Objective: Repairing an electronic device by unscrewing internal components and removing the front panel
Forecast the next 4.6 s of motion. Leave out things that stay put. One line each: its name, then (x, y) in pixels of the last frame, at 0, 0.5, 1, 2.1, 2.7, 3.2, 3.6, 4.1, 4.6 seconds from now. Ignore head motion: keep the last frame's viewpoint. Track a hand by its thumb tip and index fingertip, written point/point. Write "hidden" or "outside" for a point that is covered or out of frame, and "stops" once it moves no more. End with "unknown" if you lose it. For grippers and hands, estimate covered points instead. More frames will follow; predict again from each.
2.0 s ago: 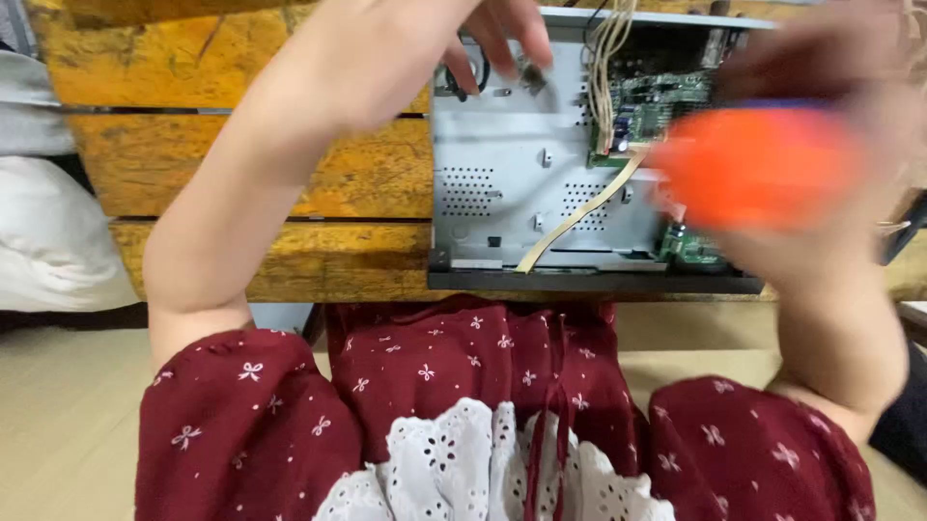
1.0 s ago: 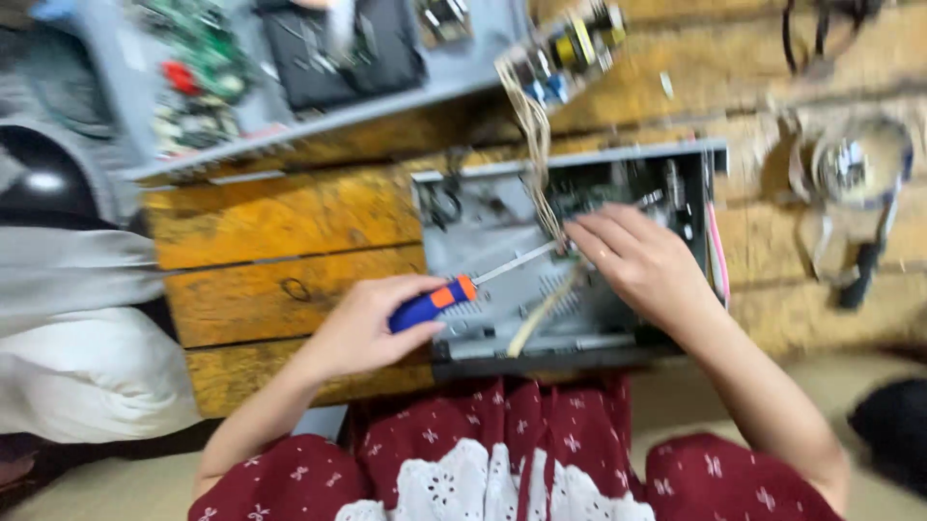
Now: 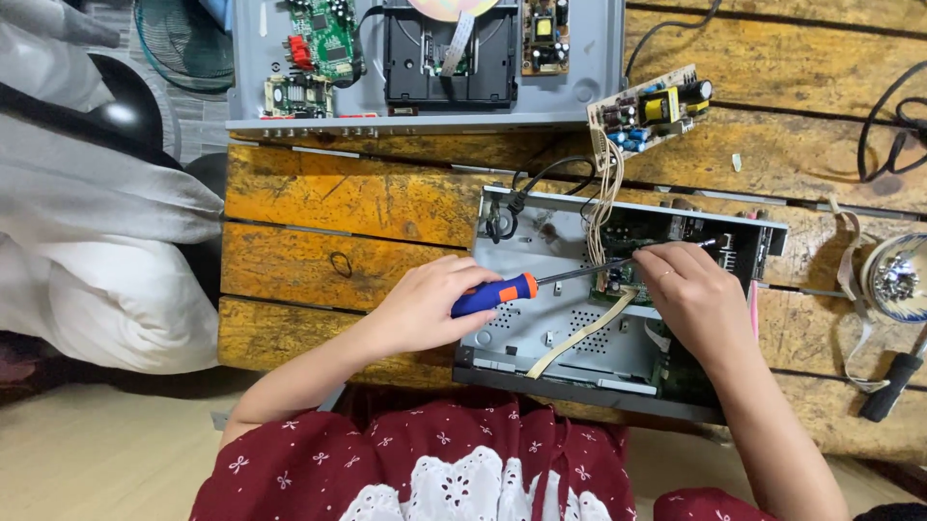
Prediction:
long screwdriver with blue and orange handle: (527, 285) (525, 283) (525, 282) (527, 281) (522, 281) (520, 263) (522, 266) (523, 279) (518, 272)
left hand: (488, 316)/(493, 282) (490, 314)/(493, 281) (491, 313)/(500, 281) (492, 304)/(504, 276) (489, 310)/(479, 281) (469, 291)/(479, 258) (486, 295)/(490, 261) (466, 285)/(476, 271) (466, 289)/(470, 270)
right hand: (646, 257)/(642, 255) (643, 253)/(639, 252) (656, 256)/(647, 253) (659, 258)/(651, 251) (658, 258)/(650, 255) (667, 283)/(649, 249) (647, 254)/(635, 251) (642, 248)/(639, 263) (640, 250)/(642, 262)

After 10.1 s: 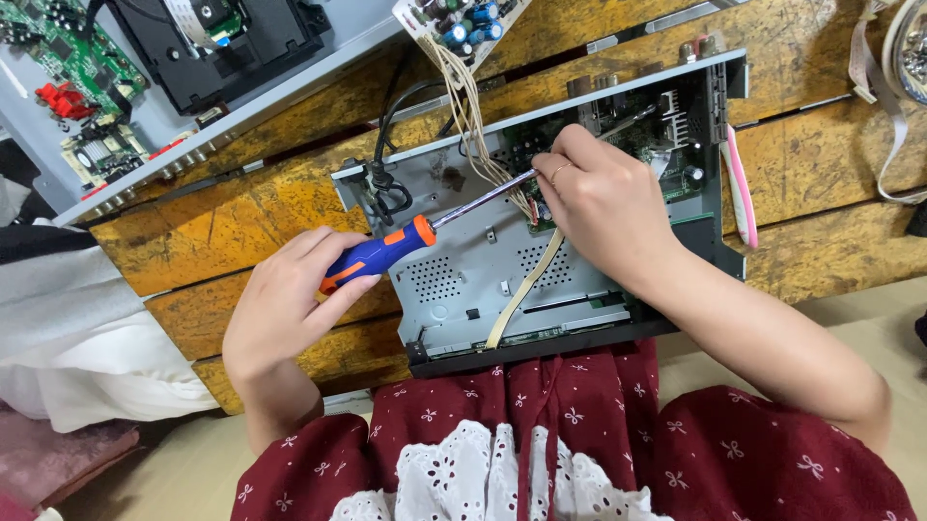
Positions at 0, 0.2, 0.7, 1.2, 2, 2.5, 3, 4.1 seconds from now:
long screwdriver with blue and orange handle: (422, 230) (422, 230) (424, 231) (423, 230) (436, 221) (430, 212) (431, 208) (435, 227)
left hand: (369, 279)/(368, 243) (368, 278)/(367, 242) (369, 282)/(366, 245) (370, 281)/(364, 247) (382, 280)/(365, 236) (381, 276)/(358, 254) (382, 270)/(351, 250) (398, 285)/(373, 251)
right hand: (544, 166)/(541, 165) (545, 165)/(542, 166) (547, 164)/(545, 165) (547, 167)/(542, 166) (583, 158)/(595, 164) (584, 155)/(587, 159) (587, 151)/(592, 162) (587, 167)/(590, 168)

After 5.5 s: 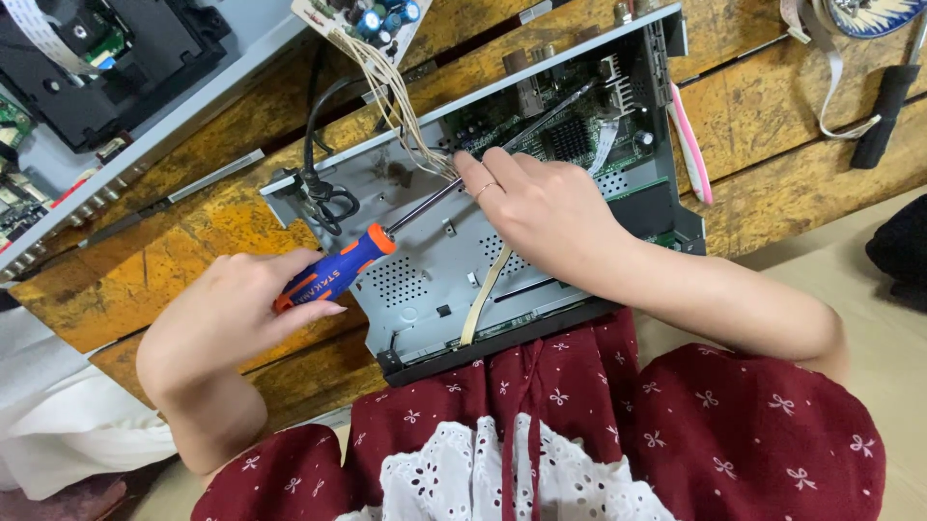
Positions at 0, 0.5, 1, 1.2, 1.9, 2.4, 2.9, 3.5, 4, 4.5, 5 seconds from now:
left hand: (333, 307)/(322, 270) (329, 311)/(324, 273) (327, 313)/(319, 278) (328, 314)/(321, 275) (325, 318)/(312, 289) (331, 315)/(316, 284) (334, 307)/(322, 276) (331, 302)/(307, 263) (330, 302)/(303, 258) (323, 302)/(295, 257) (324, 311)/(298, 267)
right hand: (496, 187)/(467, 143) (496, 188)/(472, 142) (498, 189)/(474, 143) (498, 191)/(473, 144) (497, 193)/(472, 146) (502, 192)/(477, 144) (506, 181)/(498, 155) (505, 178)/(493, 152) (505, 177)/(494, 154) (506, 178)/(503, 153) (505, 182)/(506, 163)

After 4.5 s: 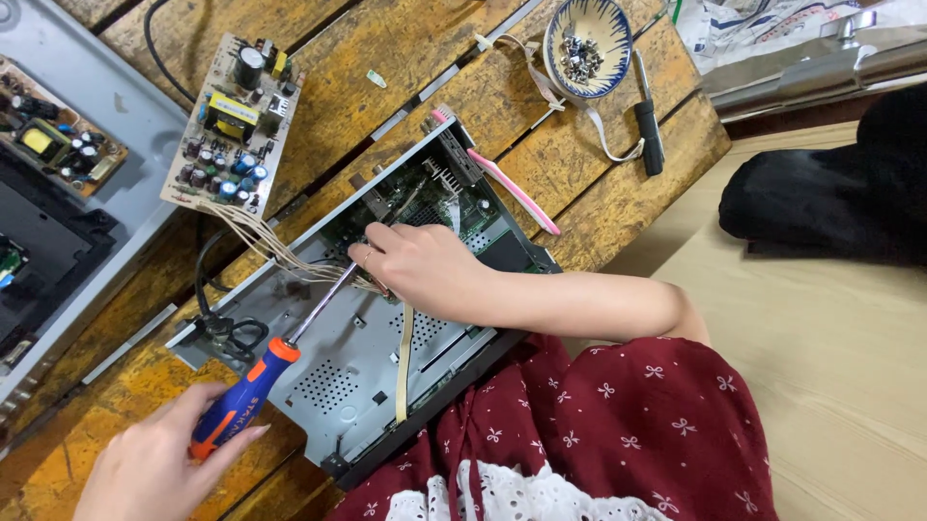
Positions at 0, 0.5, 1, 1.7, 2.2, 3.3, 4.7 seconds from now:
left hand: (254, 434)/(217, 400) (255, 442)/(221, 408) (238, 436)/(216, 403) (240, 436)/(221, 396) (240, 439)/(218, 401) (234, 437)/(214, 403) (250, 422)/(212, 430)
right hand: (379, 270)/(369, 252) (379, 273)/(373, 260) (372, 265)/(358, 252) (372, 261)/(353, 249) (360, 259)/(354, 250) stops

